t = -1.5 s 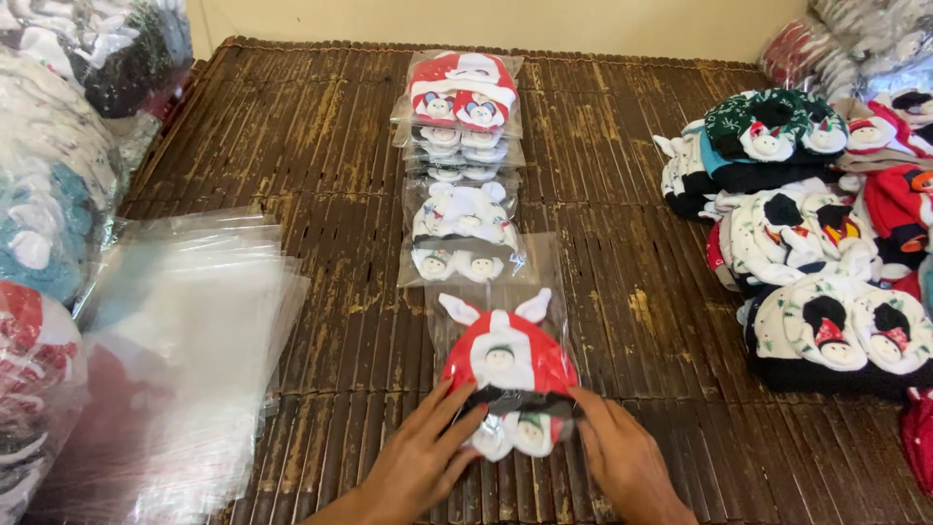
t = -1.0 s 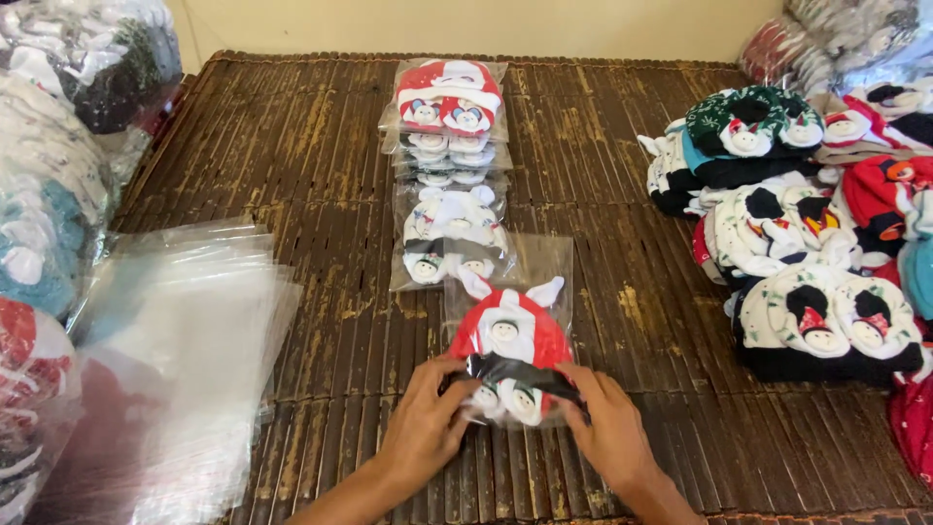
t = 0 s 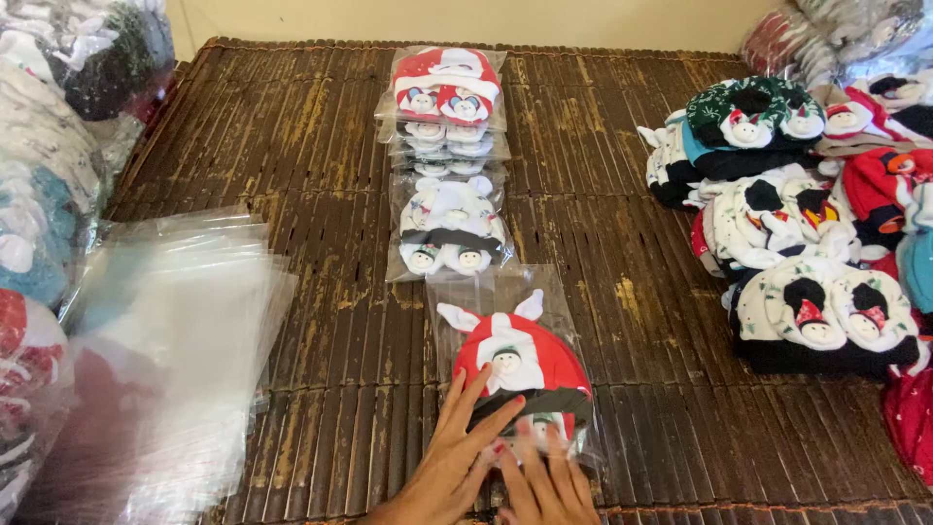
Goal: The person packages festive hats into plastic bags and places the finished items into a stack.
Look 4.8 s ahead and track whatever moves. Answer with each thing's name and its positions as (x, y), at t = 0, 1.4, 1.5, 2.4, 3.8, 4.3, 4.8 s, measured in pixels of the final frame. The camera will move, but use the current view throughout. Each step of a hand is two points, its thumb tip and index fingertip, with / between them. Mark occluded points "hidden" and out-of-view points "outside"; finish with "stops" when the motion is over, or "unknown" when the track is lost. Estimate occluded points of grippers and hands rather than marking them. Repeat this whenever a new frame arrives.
red hat set in clear plastic bag: (515, 373) (512, 361) (516, 375) (500, 344) (498, 337) (498, 341) (516, 314)
left hand: (494, 446)/(521, 406) (457, 454)/(455, 387) (457, 468)/(459, 413) (439, 451)/(444, 373) (424, 391)/(425, 388) (440, 396)/(431, 403) (436, 360)/(441, 362)
right hand: (497, 499)/(500, 455) (506, 442)/(490, 399) (512, 461)/(484, 427) (499, 423)/(497, 380) (582, 374)/(580, 381) (573, 382)/(570, 396) (604, 349)/(601, 355)

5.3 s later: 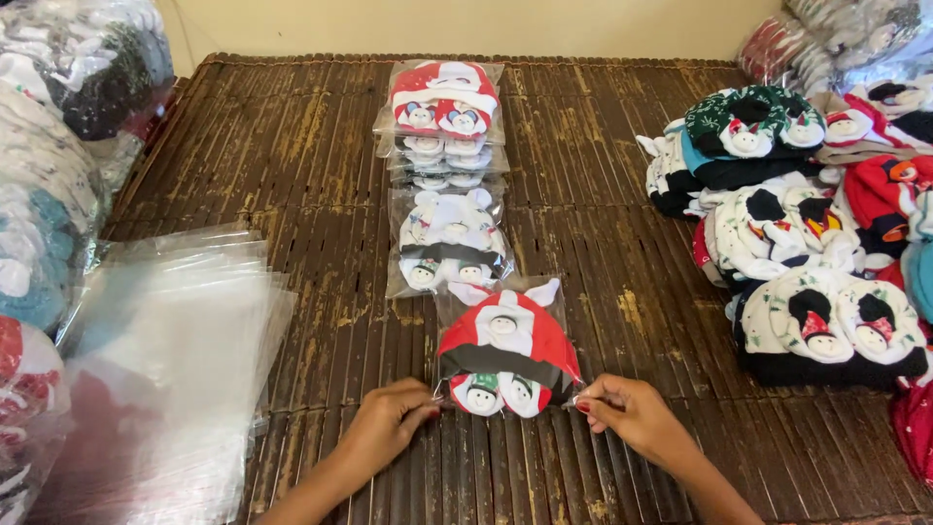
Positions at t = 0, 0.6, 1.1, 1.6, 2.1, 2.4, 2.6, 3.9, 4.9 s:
red hat set in clear plastic bag: (504, 347) (508, 347) (510, 354) (490, 260) (449, 227) (447, 231) (448, 228) (461, 237) (575, 170)
white hat set in clear plastic bag: (450, 241) (450, 241) (450, 241) (450, 241) (450, 241) (450, 241) (450, 241) (465, 291) hidden
left hand: (433, 413)/(439, 406) (442, 380)/(439, 373) (454, 369)/(446, 350) (439, 297)/(429, 274) (390, 233)/(369, 240) (394, 246)/(388, 276) (391, 253)/(383, 275) (404, 255)/(407, 280) (541, 193)/(518, 180)
right hand: (586, 405)/(582, 408) (591, 389)/(590, 380) (592, 372)/(590, 354) (562, 295)/(564, 268) (518, 232)/(531, 239) (501, 227)/(515, 253) (499, 230)/(514, 252) (508, 243)/(521, 252) (614, 177)/(618, 186)

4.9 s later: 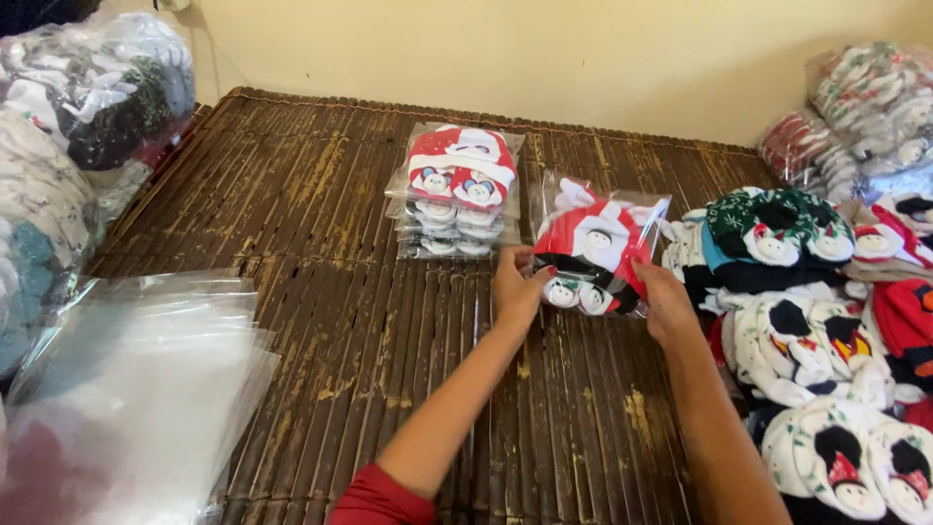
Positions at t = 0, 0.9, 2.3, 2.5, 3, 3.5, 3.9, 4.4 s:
red hat set in clear plastic bag: (592, 251) (571, 243) (580, 258) stops
white eared hat with black brim: (845, 459) (845, 459) (845, 459) (845, 459) (773, 474) (742, 475) (483, 494) (484, 487)
white snowman bootie: (838, 459) (838, 459) (838, 459) (838, 459) (747, 464) (587, 497) (463, 523) (462, 503)
white snowman bootie: (907, 467) (907, 467) (907, 467) (907, 467) (823, 485) (658, 512) outside outside
left hand: (553, 271)/(529, 251) (527, 258)/(508, 255) (408, 423)/(411, 409) (406, 426)/(411, 410) (406, 427)/(411, 410) (416, 438)/(437, 430) (438, 493)/(451, 417) (447, 468)/(438, 405)
right hand: (632, 261)/(635, 269) (619, 245)/(635, 245) (693, 468)/(686, 453) (707, 507)/(650, 440) (772, 500)/(760, 446) outside/(767, 440) (542, 475)/(537, 437) (526, 483)/(540, 454)

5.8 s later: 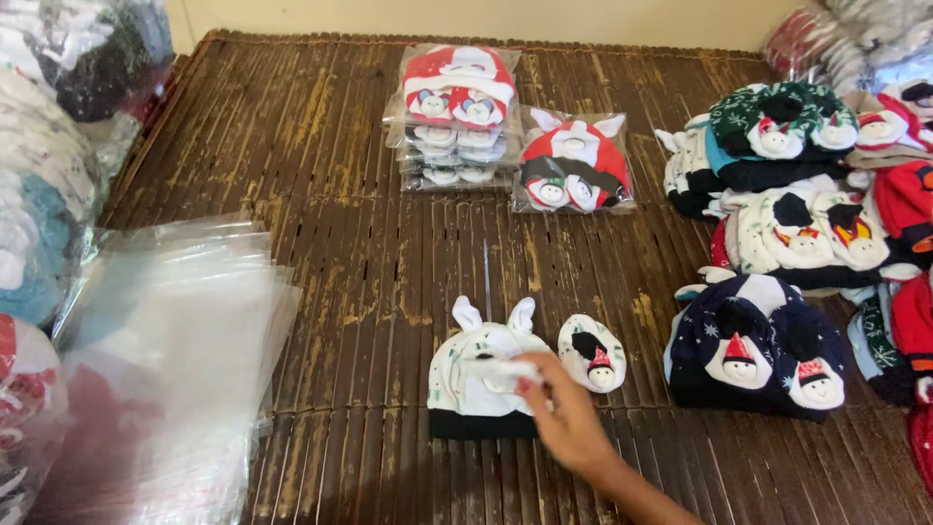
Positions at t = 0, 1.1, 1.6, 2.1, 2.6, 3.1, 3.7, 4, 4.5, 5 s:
white eared hat with black brim: (490, 382) (516, 336) (514, 346) (514, 342) (518, 348) (513, 358) (508, 361) (509, 358) stops
white snowman bootie: (503, 372) (502, 372) (490, 397) (498, 393) (492, 401) (491, 416) (491, 420) (491, 420) (480, 413) (481, 418)
left hand: outside (489, 340)/(499, 329) (484, 380)/(507, 348) (453, 398)/(493, 365) (476, 337)/(453, 287) (479, 328)/(479, 277) (509, 323)/(500, 309) (504, 311)/(503, 305) (503, 304)/(497, 298) (513, 308)/(509, 279)
right hand: (526, 390)/(512, 361) (506, 412)/(492, 387) (509, 426)/(491, 390) (558, 406)/(549, 394) (516, 418)/(505, 387) (518, 431)/(501, 403) (531, 407)/(522, 388) (527, 409)/(516, 392) (487, 451)/(487, 411) (488, 449)/(482, 426)

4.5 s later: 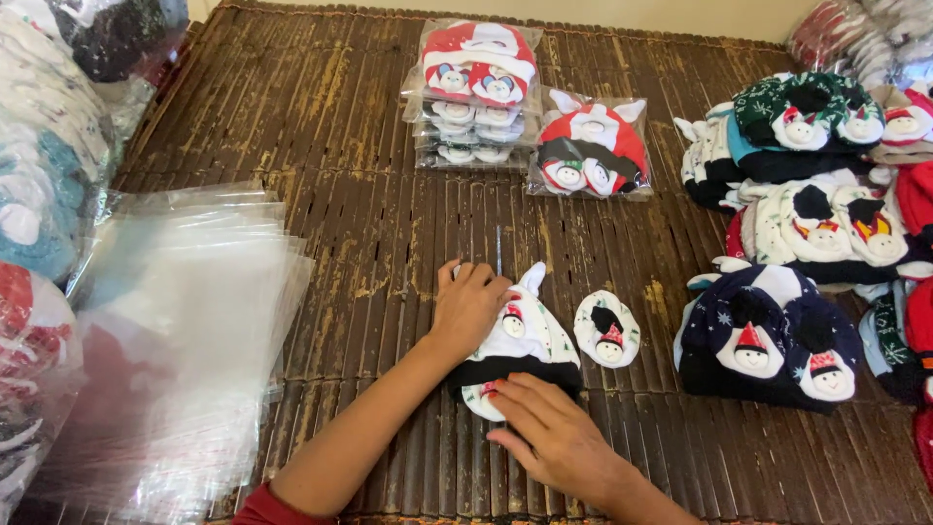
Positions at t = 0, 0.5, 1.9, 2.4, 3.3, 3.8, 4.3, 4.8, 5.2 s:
white snowman bootie: (485, 400) (487, 404) (501, 417) (501, 417) hidden hidden (504, 421) (496, 416) (495, 414)
white snowman bootie: (606, 328) (606, 328) (529, 387) (544, 402) (559, 401) (553, 414) stops
left hand: (510, 294)/(503, 288) (520, 298)/(517, 269) (525, 351)/(521, 352) (536, 375)/(541, 367) (524, 416)/(543, 408) (528, 444)/(538, 442) (491, 417)/(496, 416) (471, 402)/(484, 383) (488, 395)/(489, 394)
right hand: (491, 438)/(492, 398) (492, 435)/(487, 413) (526, 441)/(509, 408) (543, 437)/(535, 387) (571, 385)/(566, 368) (570, 407)/(555, 398) (562, 394)/(562, 391) (556, 403)/(551, 399) (563, 393)/(554, 381)

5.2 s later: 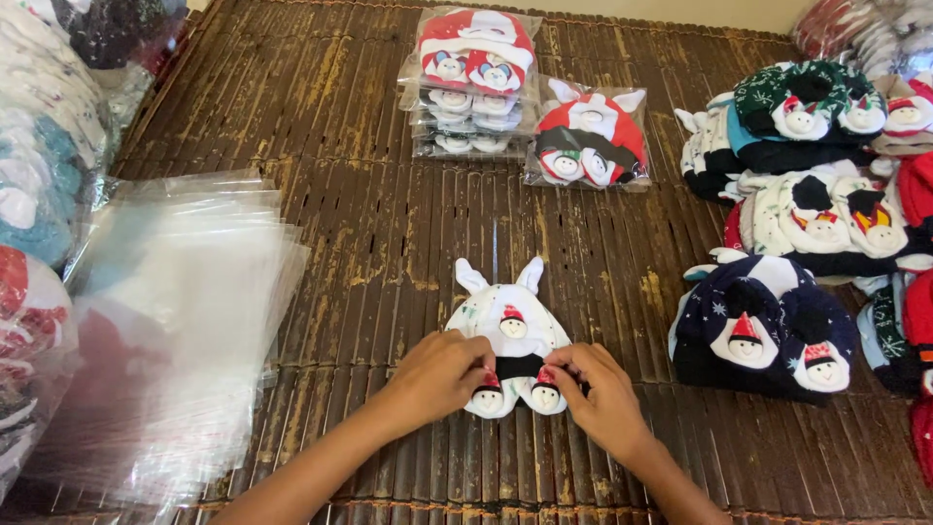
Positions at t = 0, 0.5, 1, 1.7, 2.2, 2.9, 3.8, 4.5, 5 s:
white eared hat with black brim: (509, 332) (509, 331) (505, 332) (503, 332) (500, 334) (500, 334) (509, 335) (508, 338) (521, 348)
white snowman bootie: (488, 395) (491, 398) (480, 396) (480, 396) (480, 396) (480, 396) (480, 396) (484, 396) (528, 409)
white snowman bootie: (545, 392) (543, 394) (546, 384) (542, 387) (540, 391) (540, 391) (540, 391) (541, 395) (573, 390)
clear plastic bag: hidden hidden hidden hidden (184, 318) (387, 248) (468, 266) (464, 259) (453, 269)
left hand: (482, 377)/(483, 376) (469, 368)/(495, 366) (535, 471)/(541, 405) (538, 474)/(545, 419) (205, 363)/(180, 338) (421, 302)/(410, 314) (467, 318)/(468, 313) (475, 322)/(470, 330) (483, 330)/(480, 328)
right hand: (556, 376)/(547, 364) (564, 382)/(557, 370) (549, 361)/(546, 353) (546, 370)/(545, 364) (581, 368)/(567, 356) (512, 377)/(514, 313) (543, 330)/(565, 316) (523, 344)/(530, 306) (547, 333)/(545, 330)

